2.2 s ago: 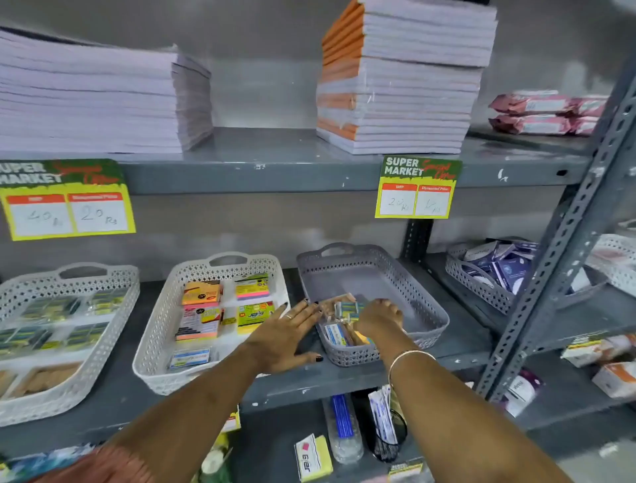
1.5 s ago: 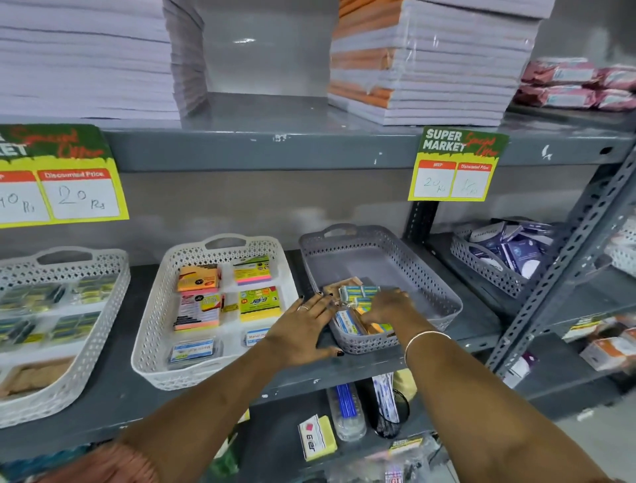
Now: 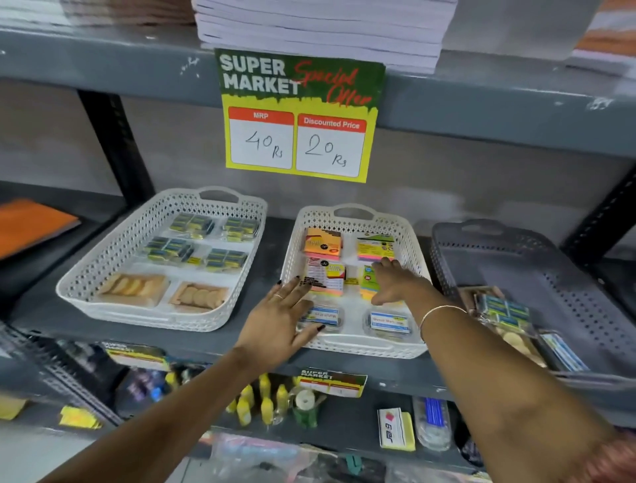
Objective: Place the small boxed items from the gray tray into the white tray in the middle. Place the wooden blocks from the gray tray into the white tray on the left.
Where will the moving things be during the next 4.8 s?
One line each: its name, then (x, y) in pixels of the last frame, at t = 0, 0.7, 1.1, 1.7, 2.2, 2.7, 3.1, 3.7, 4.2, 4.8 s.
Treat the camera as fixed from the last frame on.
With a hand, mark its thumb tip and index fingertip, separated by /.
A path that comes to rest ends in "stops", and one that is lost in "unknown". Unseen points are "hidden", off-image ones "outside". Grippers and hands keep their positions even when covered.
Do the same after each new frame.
clear pack of small green-blue boxes: (504, 313) (494, 309) (488, 307) (489, 278) (323, 213) (209, 244) (214, 255) (225, 257) stops
light wooden block pack: (522, 347) (522, 347) (522, 347) (522, 347) (522, 347) (522, 347) (522, 347) (522, 347) (522, 347) (508, 340)
left hand: (323, 315)/(309, 311) (387, 333)/(376, 285) (455, 367)/(457, 315) (453, 365)/(454, 312) (242, 291)/(236, 240) (94, 290)/(141, 266) (91, 287)/(139, 267) (94, 283)/(141, 261) (290, 308)/(282, 273) (317, 311)/(298, 307)
right hand: (376, 302)/(376, 263) (460, 255)/(462, 241) (500, 330)/(492, 288) (483, 292)/(505, 256) (324, 234)/(341, 207) (208, 263)/(226, 229) (216, 268)/(231, 235) (221, 248)/(233, 218) (371, 258)/(388, 230) (490, 304)/(502, 293)

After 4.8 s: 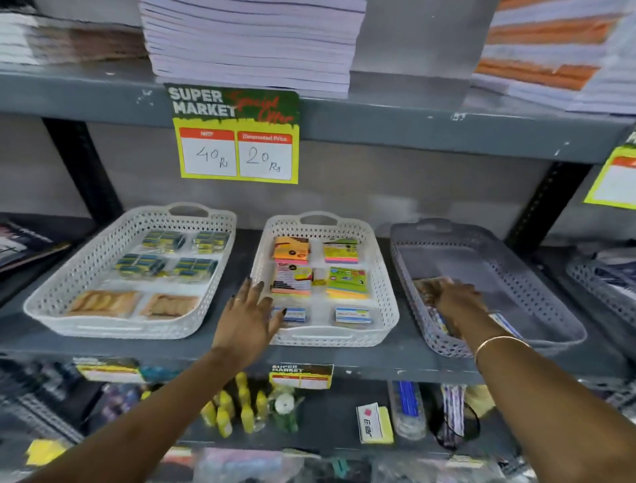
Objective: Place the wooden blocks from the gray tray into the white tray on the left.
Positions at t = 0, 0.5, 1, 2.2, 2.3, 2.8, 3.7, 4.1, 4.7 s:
light wooden block pack: (456, 320) (449, 318) (451, 316) (257, 230) (227, 234) (152, 298) (162, 298) stops
left hand: (282, 308)/(267, 309) (289, 305)/(273, 275) (293, 317)/(296, 293) (118, 301)/(102, 289) (103, 303)/(86, 291) (71, 304)/(94, 292) (191, 285)/(191, 266) (332, 316)/(325, 303) (334, 324)/(329, 304)
right hand: (442, 293)/(453, 282) (448, 309)/(457, 307) (457, 314)/(462, 300) (264, 248)/(278, 218) (233, 254)/(242, 224) (157, 315)/(166, 276) (252, 246)/(260, 222) (417, 271)/(432, 256) (435, 299)/(437, 280)

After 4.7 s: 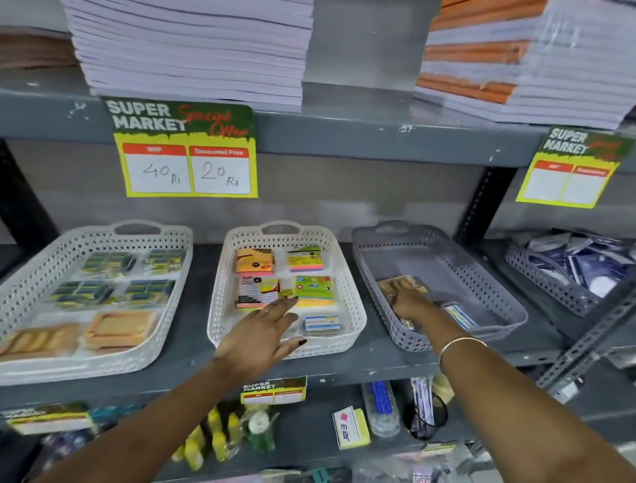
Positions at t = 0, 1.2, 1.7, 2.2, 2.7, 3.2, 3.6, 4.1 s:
brown wooden block pack: (399, 286) (399, 286) (399, 286) (388, 286) (388, 286) (390, 288) (332, 227) (34, 293)
clear box with blue-white label: (407, 321) (304, 292) (317, 316) stops
left hand: (305, 335)/(297, 314) (235, 356)/(226, 328) (227, 361)/(212, 316) (217, 373)/(199, 352) (219, 374)/(201, 352) (218, 373)/(202, 350) (207, 380)/(193, 349) outside
right hand: (398, 297)/(398, 279) (310, 310)/(307, 291) (309, 328)/(300, 297) (397, 283)/(394, 266) (398, 299)/(390, 280) (400, 289)/(399, 271) (326, 227)/(341, 223) (27, 309)/(54, 282)

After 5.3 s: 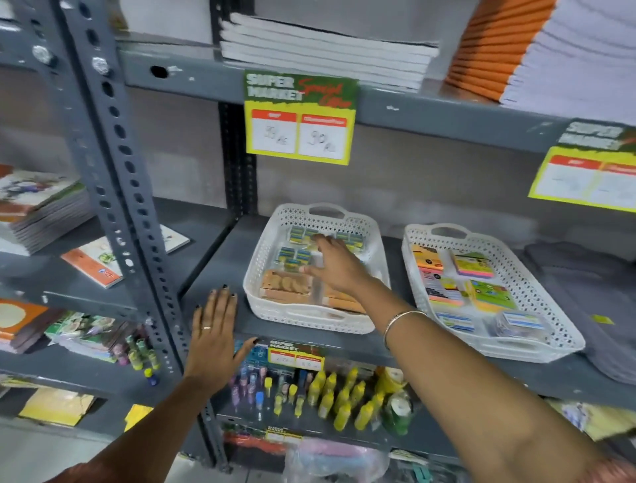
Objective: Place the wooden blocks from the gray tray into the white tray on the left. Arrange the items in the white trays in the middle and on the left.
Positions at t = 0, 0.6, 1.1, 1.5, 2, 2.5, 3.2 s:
clear box with blue-white label: outside outside (626, 328) (582, 303) (527, 271) (455, 313) (462, 317)
left hand: (255, 329)/(233, 295) (532, 358)/(524, 309) (592, 378)/(586, 329) (595, 378)/(585, 328) (522, 334)/(463, 279) (496, 330)/(440, 282) (485, 313)/(466, 275)
right hand: (303, 267)/(313, 235) (557, 285)/(563, 266) outside outside (514, 281)/(513, 268) (451, 319)/(446, 305) (502, 312)/(497, 297)

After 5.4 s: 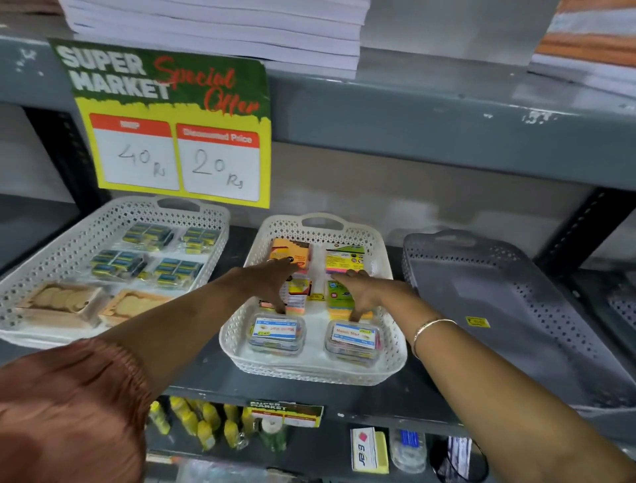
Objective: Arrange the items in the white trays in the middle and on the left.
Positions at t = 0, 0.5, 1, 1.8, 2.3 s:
light wooden block pack: (134, 307) (134, 307) (138, 311) (167, 314) (167, 314)
brown wooden block pack: (60, 302) (60, 302) (84, 302) stops
right hand: (349, 322)/(331, 270) (175, 272)/(180, 244) (137, 324)/(130, 287) (164, 290)/(178, 255) (168, 295)/(177, 255)

